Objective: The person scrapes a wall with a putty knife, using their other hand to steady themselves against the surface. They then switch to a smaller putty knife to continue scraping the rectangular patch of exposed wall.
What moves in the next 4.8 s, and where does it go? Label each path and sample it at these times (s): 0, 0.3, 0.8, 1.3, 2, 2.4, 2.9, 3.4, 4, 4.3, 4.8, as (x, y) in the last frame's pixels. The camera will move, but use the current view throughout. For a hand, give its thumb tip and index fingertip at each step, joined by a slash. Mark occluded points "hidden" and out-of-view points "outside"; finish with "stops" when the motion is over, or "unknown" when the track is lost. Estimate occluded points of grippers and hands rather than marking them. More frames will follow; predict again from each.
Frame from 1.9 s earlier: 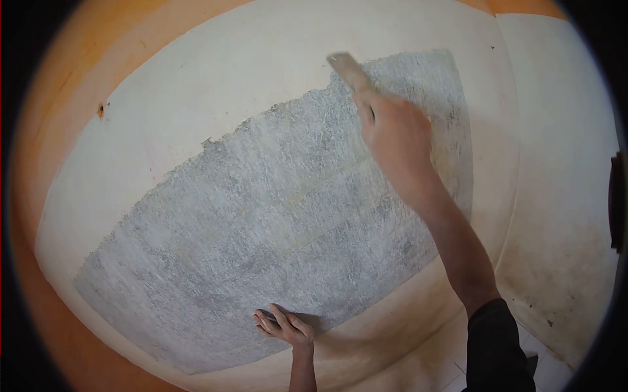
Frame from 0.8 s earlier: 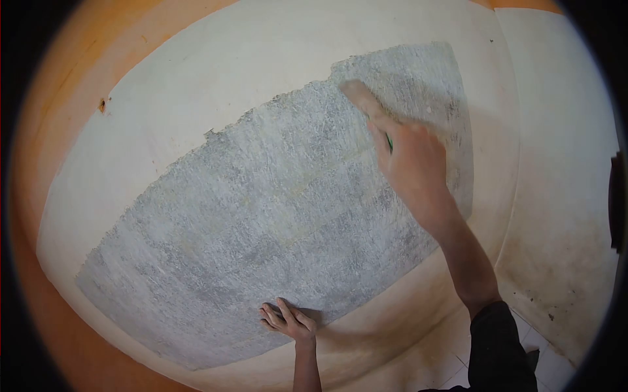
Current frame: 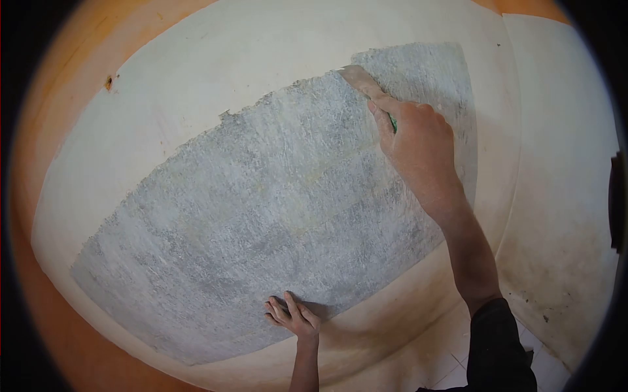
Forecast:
green-handled putty knife: (377, 95) (378, 95) (377, 88) (374, 88) (373, 85) (375, 186) (385, 216) (381, 85) (375, 93) (366, 98) (371, 102)
left hand: (299, 307)/(284, 293) (300, 307)/(285, 293) (300, 309)/(285, 294) (300, 309)/(286, 293) (309, 307)/(289, 295) (375, 269)/(351, 251) (386, 237)/(362, 223) (387, 109)/(373, 93) (388, 116)/(370, 99) (378, 118)/(358, 101) (386, 118)/(365, 111)
right hand: (376, 115)/(378, 111) (380, 114)/(380, 108) (376, 105)/(380, 104) (373, 105)/(377, 101) (376, 108)/(376, 90) (372, 208)/(371, 174) (428, 226)/(427, 211) (446, 224)/(456, 201) (442, 225)/(454, 201) (442, 224)/(455, 201) (441, 230)/(453, 206)

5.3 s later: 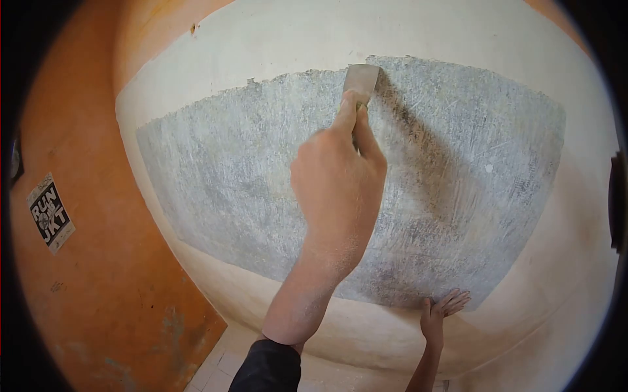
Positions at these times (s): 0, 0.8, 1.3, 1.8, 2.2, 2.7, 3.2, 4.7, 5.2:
green-handled putty knife: (357, 102) (352, 88) (357, 114) (359, 112) (361, 98) (369, 76) (392, 116) (335, 111) (330, 106)
left hand: (358, 121)/(348, 107) (355, 106)/(345, 96) (359, 125)/(356, 109) (363, 127)/(355, 114) (363, 123)/(352, 108) (377, 103)/(365, 83) (392, 144)/(380, 119) (340, 117)/(333, 109) (334, 114)/(329, 106)
right hand: (427, 299)/(459, 289) (425, 300)/(458, 290) (425, 301)/(457, 290) (426, 303)/(456, 290) (427, 309)/(455, 292) (427, 312)/(453, 294) (426, 315)/(452, 295) (427, 316)/(450, 297) (438, 268)/(457, 246)

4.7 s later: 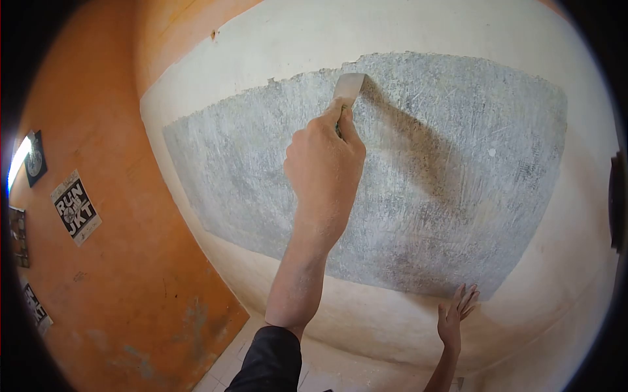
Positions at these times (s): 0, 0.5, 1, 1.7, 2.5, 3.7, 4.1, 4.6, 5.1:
green-handled putty knife: (343, 104) (339, 99) (349, 86) (344, 112) (330, 108) (326, 109) (315, 98) (317, 96) (321, 94)
left hand: (348, 108)/(342, 102) (342, 106)/(339, 100) (352, 103)/(348, 97) (348, 123)/(347, 117) (332, 112)/(332, 107) (329, 119)/(328, 113) (319, 112)/(317, 107) (319, 111)/(317, 106) (322, 105)/(321, 100)
right hand: (441, 303)/(464, 285) (450, 252)/(467, 230) (452, 204)/(459, 177) (454, 204)/(461, 177) (452, 204)/(465, 176) stops

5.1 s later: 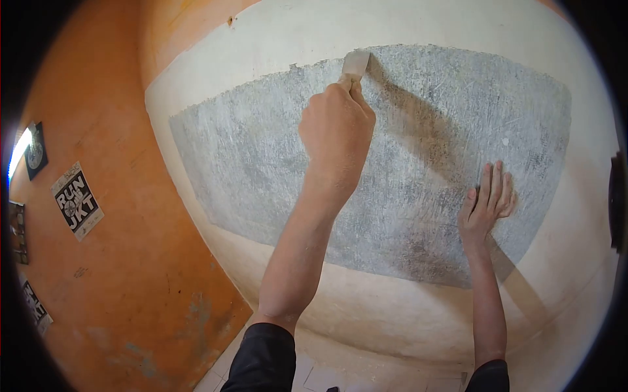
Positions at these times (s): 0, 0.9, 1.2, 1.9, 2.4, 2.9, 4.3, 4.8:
green-handled putty knife: (351, 77) (347, 68) (355, 98) (335, 92) (328, 91) (329, 80) (334, 80) (318, 101)
left hand: (353, 88)/(350, 84) (356, 87)/(344, 77) (361, 111)/(352, 101) (340, 100)/(339, 95) (331, 98)/(333, 98) (333, 93)/(334, 88) (341, 98)/(332, 79) (319, 112)/(319, 102)

